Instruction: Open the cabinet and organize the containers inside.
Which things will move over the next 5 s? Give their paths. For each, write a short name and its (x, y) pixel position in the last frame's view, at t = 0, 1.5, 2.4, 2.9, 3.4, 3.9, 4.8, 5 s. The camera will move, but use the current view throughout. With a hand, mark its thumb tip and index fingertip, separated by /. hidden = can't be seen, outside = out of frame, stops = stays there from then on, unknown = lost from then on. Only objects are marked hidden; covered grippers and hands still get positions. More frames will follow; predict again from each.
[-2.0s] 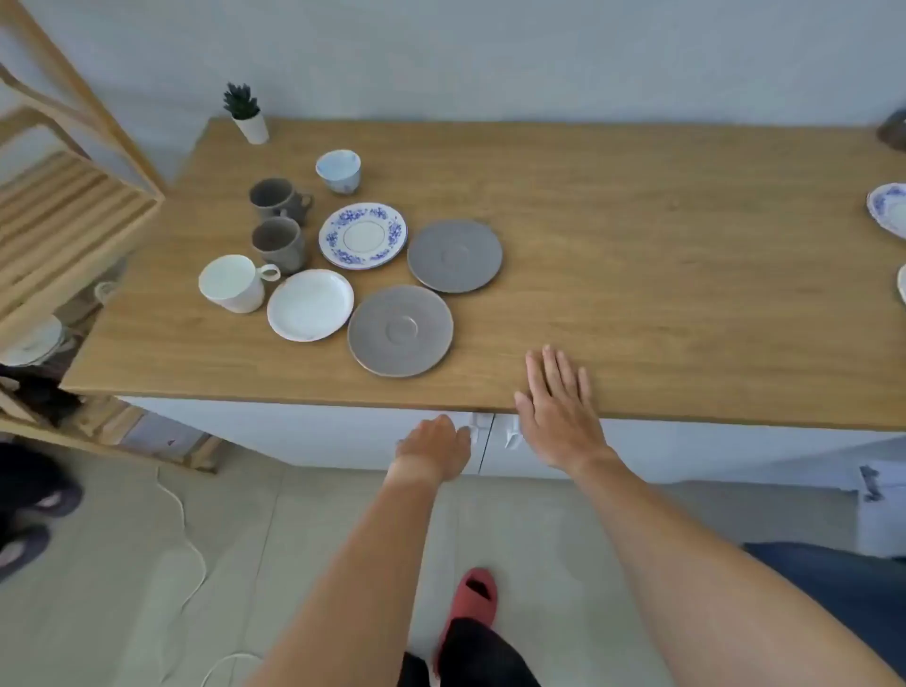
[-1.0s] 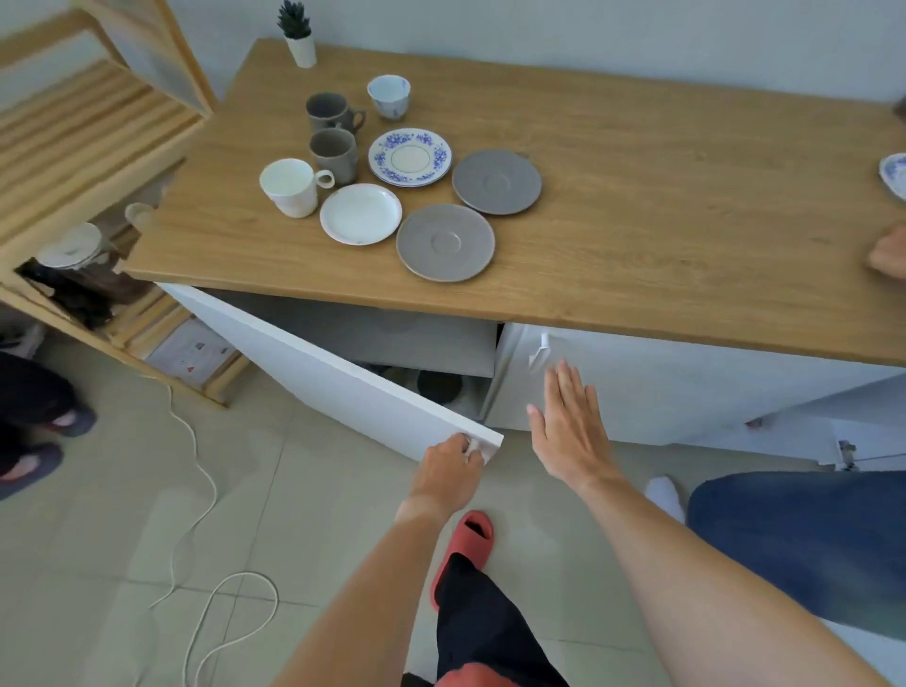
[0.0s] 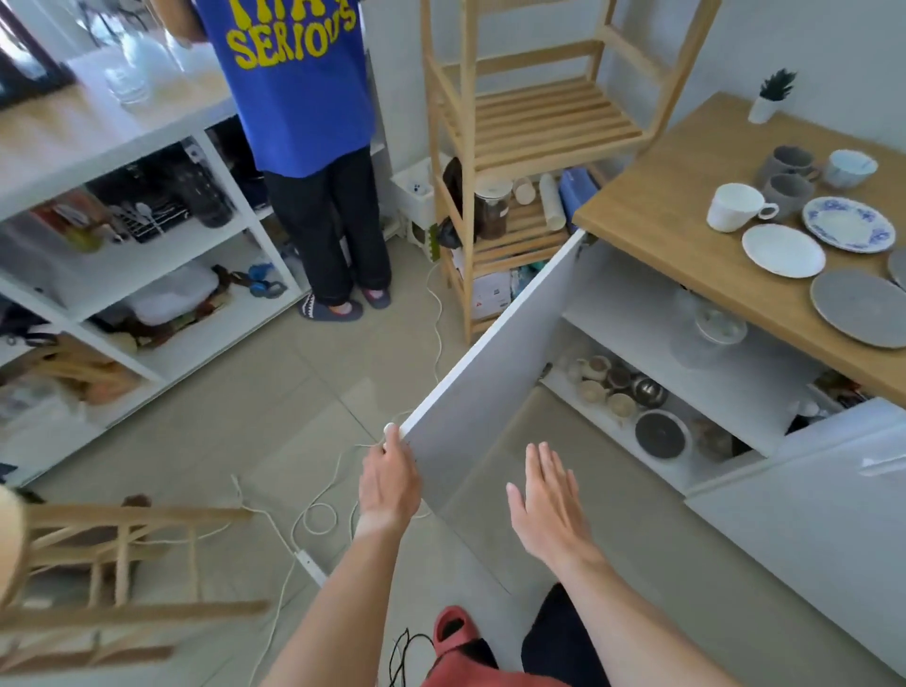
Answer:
white cabinet door: (488, 390) (490, 255) stops
clear container with white lid: (708, 337) (708, 337) (692, 342) (633, 289) (639, 268) stops
clear container with white lid: hidden hidden (773, 327) (773, 327) (773, 327) (773, 327) (736, 327) (723, 326)
small porcelain teapot: hidden (684, 303) (684, 303) (684, 303) (684, 303) (694, 301) (635, 307) (626, 307)
left hand: (400, 452)/(401, 442) (661, 357)/(659, 330) (698, 356)/(688, 319) (640, 302)/(620, 273) (633, 285)/(630, 275) (707, 314)/(710, 286) (646, 309)/(647, 288) (632, 302)/(637, 281)
right hand: (516, 478)/(537, 439) (690, 385)/(719, 375) (697, 381)/(722, 371) (701, 374)/(726, 365) (702, 363)/(728, 356) (742, 327)/(796, 313) (725, 322)/(757, 310) (712, 320)/(743, 309)

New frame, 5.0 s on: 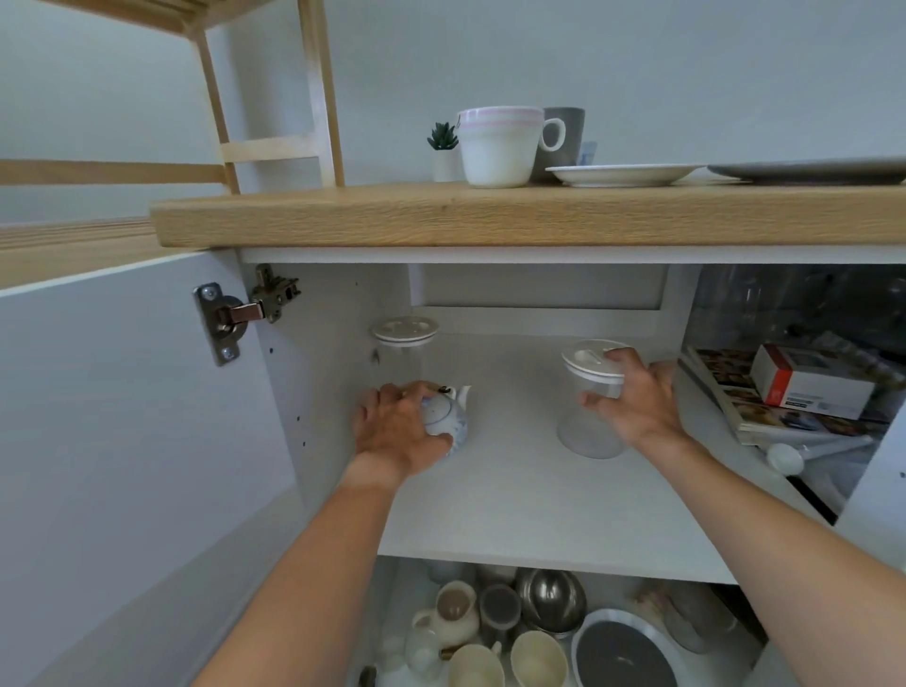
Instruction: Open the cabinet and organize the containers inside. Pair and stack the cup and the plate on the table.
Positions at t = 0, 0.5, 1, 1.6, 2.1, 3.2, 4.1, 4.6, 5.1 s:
clear container with white lid: (596, 399) (554, 412) (449, 443) (380, 456) (373, 464) (383, 391) hidden hidden hidden
small porcelain teapot: (437, 421) (412, 421) (381, 482) (381, 482) (381, 482) hidden hidden hidden hidden
gray cup: (563, 142) (563, 142) (563, 142) (563, 142) (563, 142) (563, 142) (563, 142) (553, 141) (617, 102)
gray saucer: (810, 171) (810, 171) (810, 171) (810, 171) (810, 171) (810, 171) (810, 171) (810, 171) (764, 168)
left hand: (444, 435)/(430, 396) (401, 430)/(402, 389) (348, 362)/(358, 354) (376, 385)/(368, 360) (413, 395)/(366, 387) (527, 489)/(513, 471) outside (584, 125)/(544, 111) (662, 65)/(625, 66)
right hand: (580, 395)/(602, 355) (544, 413)/(560, 368) (473, 457)/(454, 396) (421, 466)/(444, 399) (493, 437)/(515, 379) (695, 474)/(677, 443) (864, 43)/(892, 68) (787, 99)/(805, 136) (811, 127)/(766, 144)

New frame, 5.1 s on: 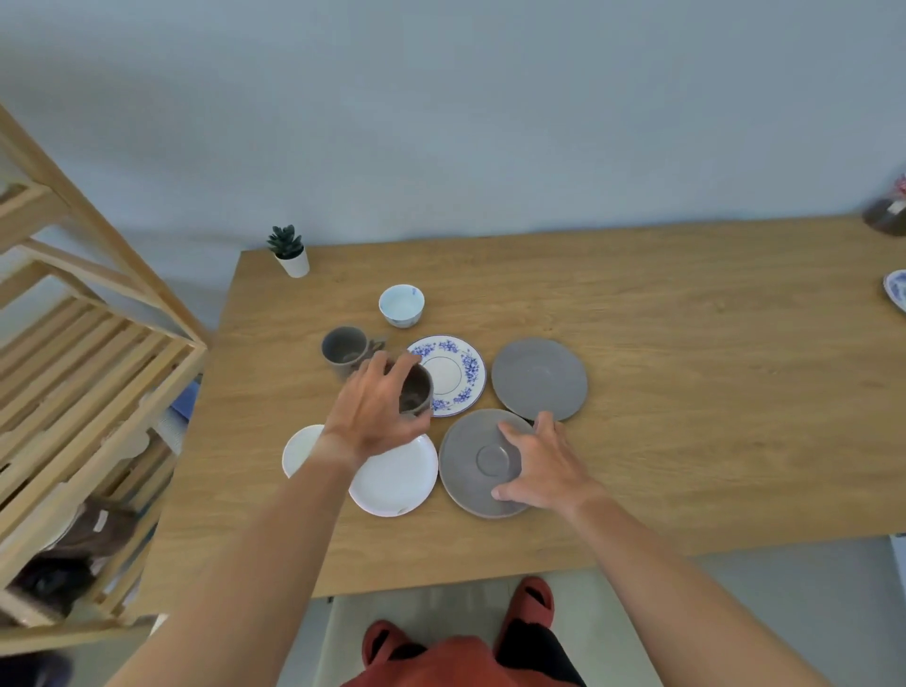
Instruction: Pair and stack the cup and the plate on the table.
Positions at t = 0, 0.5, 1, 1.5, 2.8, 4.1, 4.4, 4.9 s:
gray cup: (411, 390) (487, 437) (498, 443) stops
gray cup: (345, 350) (345, 350) (345, 350) (353, 346) (500, 316) hidden (517, 323) (517, 323)
blue floral saucer: (444, 375) (444, 375) (444, 375) (444, 375) (444, 375) (444, 375) (432, 375) (411, 354)
left hand: (428, 413)/(414, 364) (504, 466)/(500, 408) (533, 457)/(502, 397) (387, 360)/(358, 335) (512, 330)/(502, 289) (399, 320)/(383, 295) (416, 322)/(389, 279) (400, 318)/(375, 277)
right hand: (491, 497)/(502, 426) (538, 420)/(549, 385) (541, 402)/(555, 371) (533, 395)/(544, 359) (519, 359)/(542, 322) (466, 291)/(460, 271) (450, 398)/(440, 350) (416, 375)/(426, 331)

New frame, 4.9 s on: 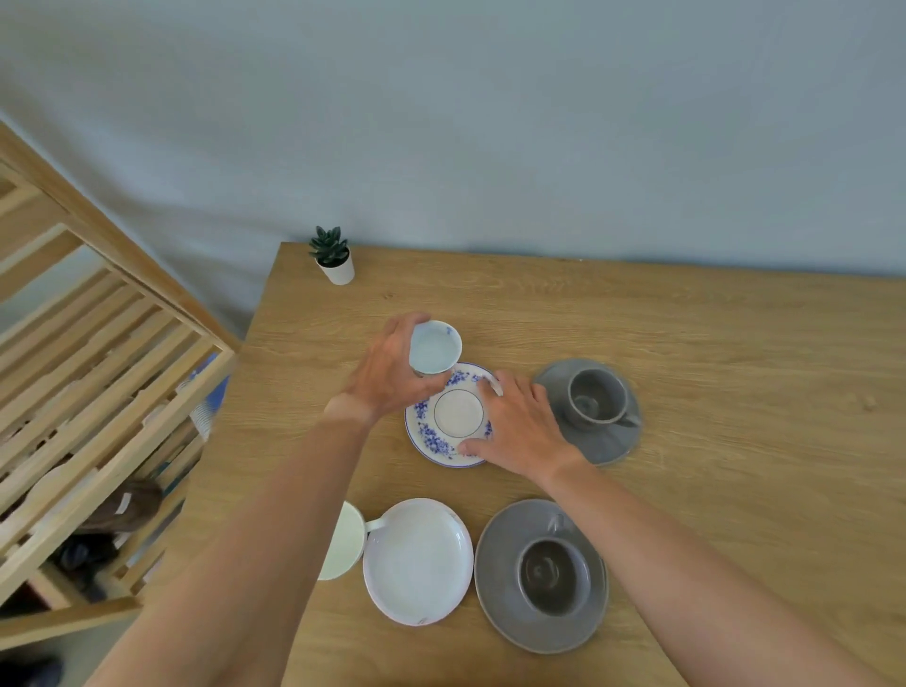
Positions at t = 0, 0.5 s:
small blue and white cup: (433, 348) (437, 385)
blue floral saucer: (457, 414) (448, 398)
left hand: (450, 374)/(426, 315) (444, 416)/(431, 351)

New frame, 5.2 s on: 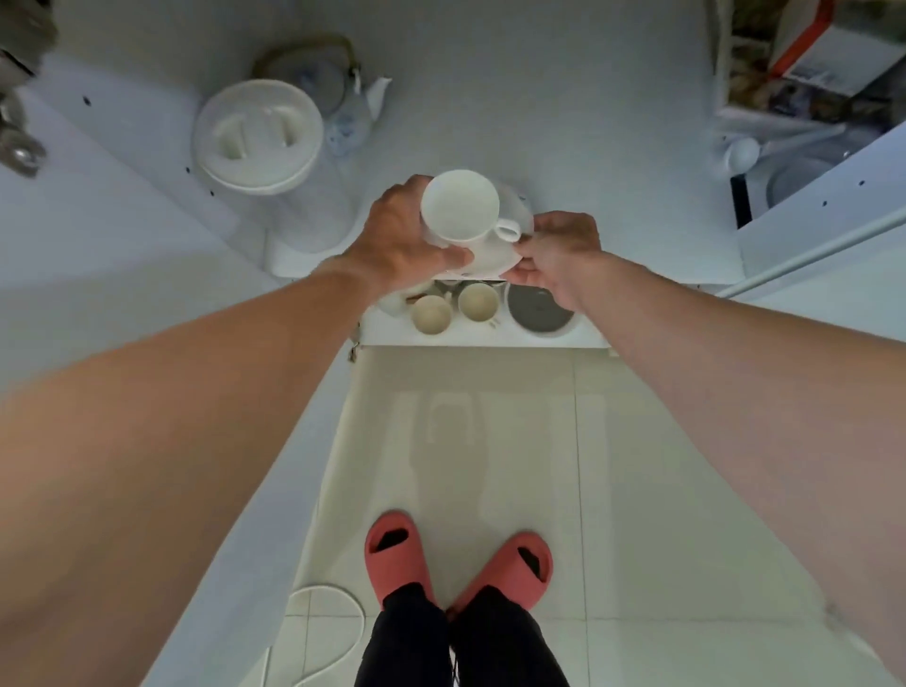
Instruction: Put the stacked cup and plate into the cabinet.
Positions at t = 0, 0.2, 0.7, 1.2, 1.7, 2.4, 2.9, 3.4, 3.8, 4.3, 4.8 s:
gray cup: outside outside outside outside outside outside outside outside hidden (579, 364) (453, 228)
gray saucer: outside outside outside outside outside outside outside outside hidden (600, 399) (466, 258)
white cup: (462, 208) (453, 184) (456, 127) (458, 92) stops
white saucer: (481, 237) (475, 210) (466, 155) (462, 118) stops
left hand: (473, 260)/(440, 189) (467, 227)/(432, 168) (439, 180)/(428, 113) (426, 202)/(408, 152) (374, 350)/(365, 265) unknown
right hand: (502, 250)/(512, 235) (495, 221)/(505, 208) (493, 160)/(495, 178) (515, 195)/(532, 177) (612, 386)/(645, 289) outside outside outside outside (660, 405)/(687, 393) (494, 267)/(513, 263)

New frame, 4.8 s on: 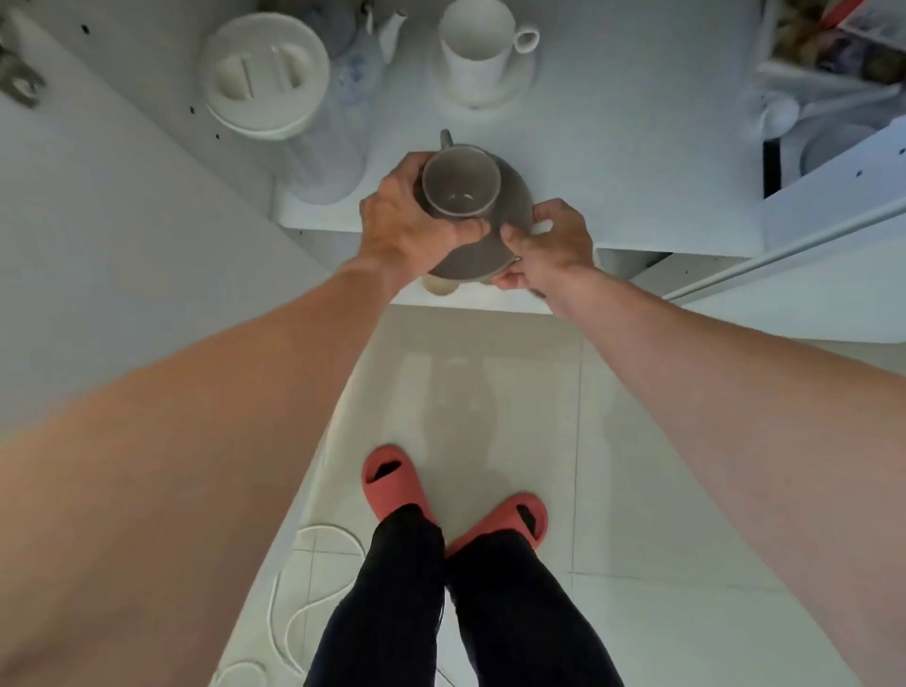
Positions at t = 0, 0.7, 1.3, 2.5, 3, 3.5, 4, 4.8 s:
gray cup: (462, 187) (461, 119) (474, 113) stops
gray cup: outside outside outside outside outside outside outside (695, 374)
gray saucer: (474, 220) (473, 153) (478, 134) stops
gray saucer: outside outside outside outside outside outside outside (719, 402)
left hand: (493, 223)/(450, 164) (492, 156)/(452, 100) (435, 173)/(373, 113) unknown
right hand: (502, 230)/(522, 226) (495, 164)/(520, 173) (568, 225)/(585, 200) unknown

